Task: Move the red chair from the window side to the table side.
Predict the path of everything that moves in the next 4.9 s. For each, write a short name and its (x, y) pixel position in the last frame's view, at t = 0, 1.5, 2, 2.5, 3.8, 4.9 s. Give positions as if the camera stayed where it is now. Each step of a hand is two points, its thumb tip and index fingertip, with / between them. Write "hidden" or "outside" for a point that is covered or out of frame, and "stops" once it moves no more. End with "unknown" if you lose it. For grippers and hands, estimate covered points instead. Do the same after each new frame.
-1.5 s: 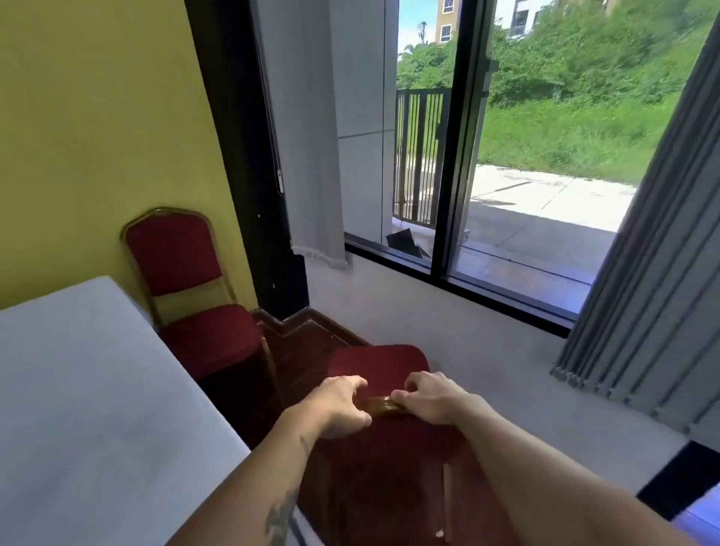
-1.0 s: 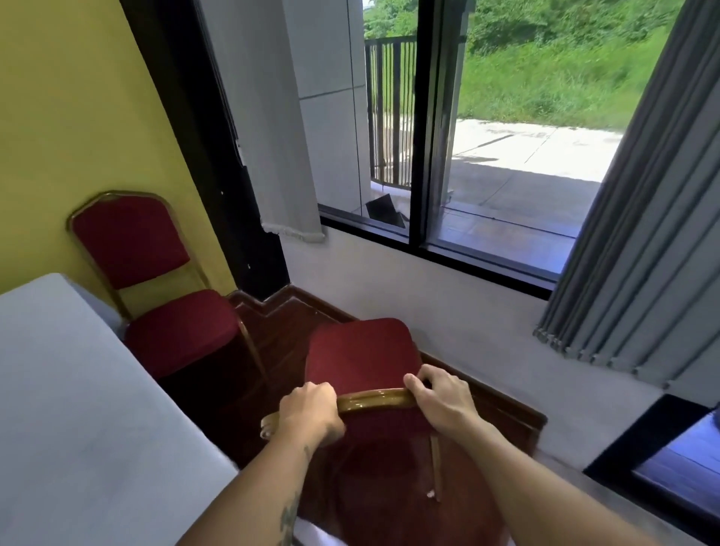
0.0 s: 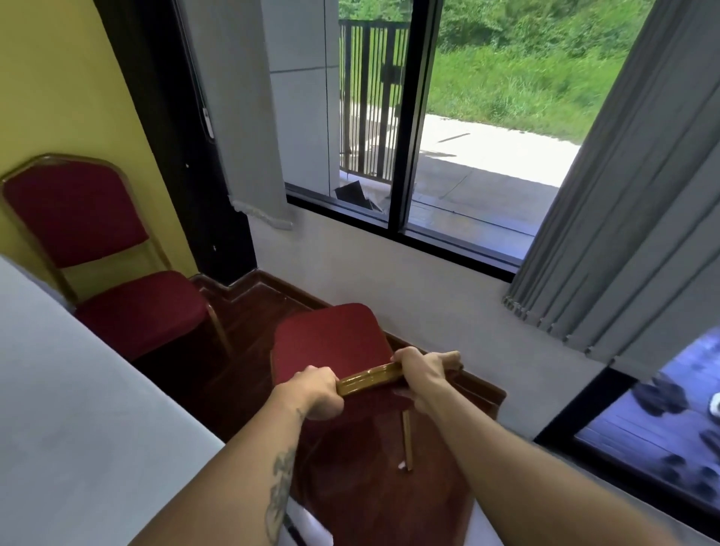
red padded chair with gold frame: (343, 366) (326, 356) (298, 364) (285, 382) (218, 404) (196, 393)
left hand: (332, 402)/(340, 407) (406, 357)/(397, 355) (410, 337)/(396, 342) (407, 314)/(396, 321) (325, 279)/(306, 294) (223, 208)/(209, 211)
right hand: (389, 356)/(426, 351) (408, 298)/(417, 287) (388, 285)/(387, 276) (368, 274)/(357, 269) (275, 257)/(265, 256) (228, 198)/(220, 203)

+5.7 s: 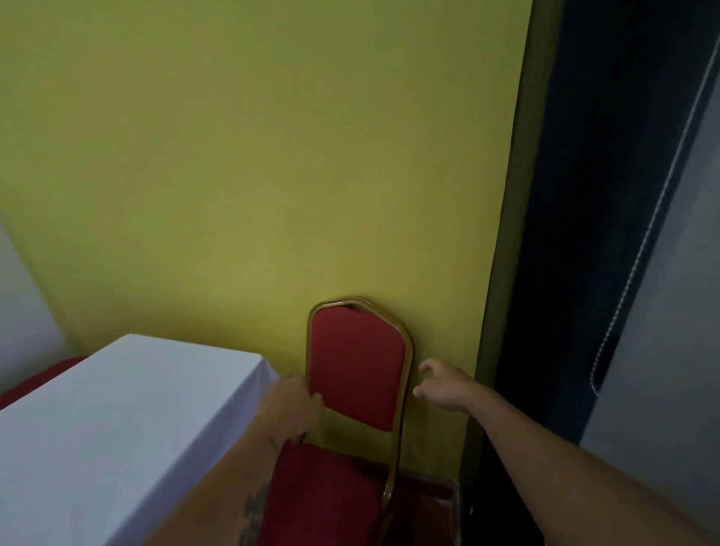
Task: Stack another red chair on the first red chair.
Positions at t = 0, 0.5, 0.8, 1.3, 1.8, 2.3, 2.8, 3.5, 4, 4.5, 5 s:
red padded chair with gold frame: (343, 439) (353, 428) (365, 430) (325, 432) (320, 445) (324, 469) (321, 487) (320, 493) (256, 520) (224, 530) (207, 521)
left hand: (316, 393)/(306, 392) (352, 318)/(336, 319) (378, 300)/(350, 299) (391, 310)/(357, 298) (401, 346)/(370, 323) (420, 379)/(373, 372) (416, 375)/(371, 372) (417, 406)/(379, 400) (345, 508)/(333, 464) (287, 541)/(288, 490) outside/(226, 541)
right hand: (416, 389)/(418, 368) (401, 343)/(410, 324) (393, 334)/(403, 314) (408, 347)/(408, 333) (401, 394)/(408, 373) (407, 340)/(397, 333) (372, 341)/(374, 336) (386, 366)/(387, 361) (331, 420)/(337, 423) (294, 452)/(300, 449) (244, 465)/(269, 447)

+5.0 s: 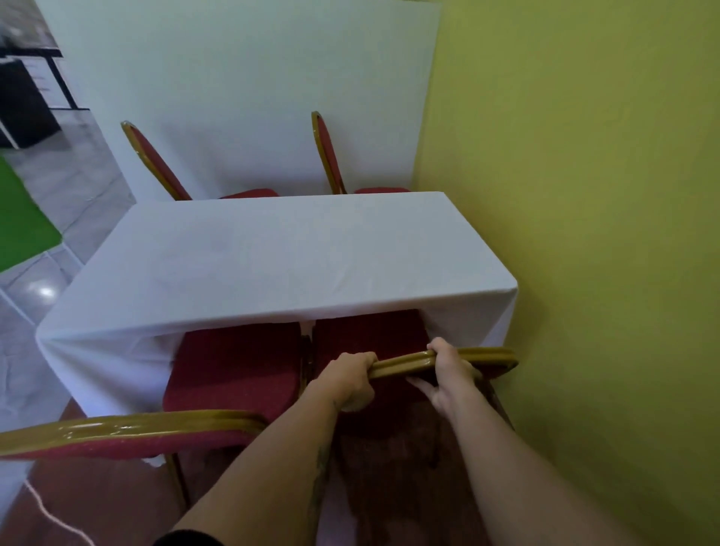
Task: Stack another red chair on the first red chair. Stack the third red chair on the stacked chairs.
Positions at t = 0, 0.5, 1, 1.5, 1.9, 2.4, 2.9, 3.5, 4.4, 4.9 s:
red padded chair with gold frame: (388, 351) (386, 352) (296, 259) stops
red padded chair with white legs: (182, 194) (182, 194) (182, 194) (182, 194) (182, 194) (182, 194) (182, 194) (181, 175) (203, 191) (212, 204)
left hand: (361, 387)/(379, 376) (363, 388)/(377, 374) (158, 336)/(189, 325) outside outside outside outside/(16, 112) (101, 121)/(122, 115) (130, 143)/(134, 142) (138, 144)/(149, 146)
right hand: (425, 347)/(453, 357) (431, 336)/(454, 355) (372, 319)/(444, 337) (99, 266)/(137, 244) (71, 215)/(99, 206) (57, 167)/(81, 162) (62, 135)/(86, 132) (118, 135)/(145, 134) (135, 157)/(137, 158) (133, 159)/(138, 163)

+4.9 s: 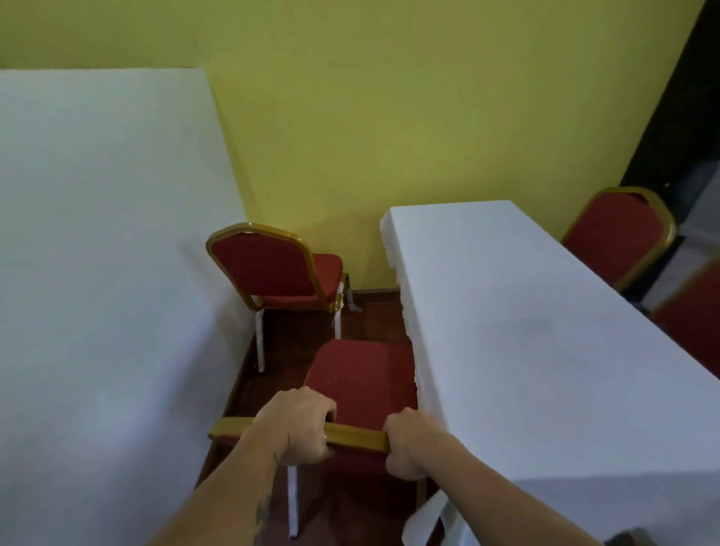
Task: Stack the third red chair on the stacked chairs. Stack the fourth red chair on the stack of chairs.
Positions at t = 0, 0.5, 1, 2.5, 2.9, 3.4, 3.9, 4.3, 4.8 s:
red padded chair with white legs: (358, 411) (345, 410) (336, 409) (345, 398) (354, 382) (356, 371) (358, 370) (365, 377) (365, 377)
left hand: (333, 451)/(330, 432) (265, 438)/(270, 413) (261, 390)/(228, 401) (261, 331)/(251, 319) (287, 309)/(289, 290) (295, 290)/(293, 271) (296, 278)/(293, 278) (251, 248)/(259, 244) (249, 231)/(257, 226)
right hand: (391, 456)/(394, 448) (316, 468)/(322, 454) (303, 467)/(309, 455) (253, 408)/(281, 373) (277, 372)/(306, 345) (274, 326)/(305, 302) (271, 318)/(301, 301) (274, 267)/(290, 253) (277, 234)/(285, 220)

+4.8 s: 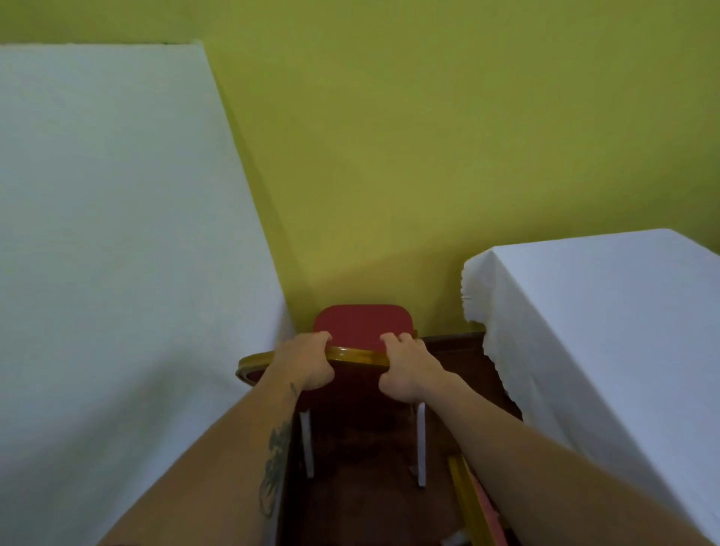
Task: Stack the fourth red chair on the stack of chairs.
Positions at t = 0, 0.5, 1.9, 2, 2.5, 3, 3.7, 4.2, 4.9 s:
red padded chair with white legs: (358, 355) (360, 358) (396, 367) (394, 368) (399, 392) (421, 383) (458, 371) (462, 391) (471, 378)
left hand: (325, 372)/(332, 348) (348, 380)/(344, 367) (328, 341)/(278, 332) (326, 340)/(278, 329) (318, 340)/(294, 321) (345, 317)/(334, 296) (408, 300)/(380, 272) (418, 330)/(420, 331) (442, 311)/(430, 307)
right hand: (383, 377)/(384, 333) (393, 372)/(387, 349) (359, 400)/(371, 396) (357, 399)/(370, 393) (314, 411)/(334, 400) (330, 380)/(352, 369) (402, 365)/(420, 350) (434, 449)/(451, 445) (472, 421)/(481, 417)

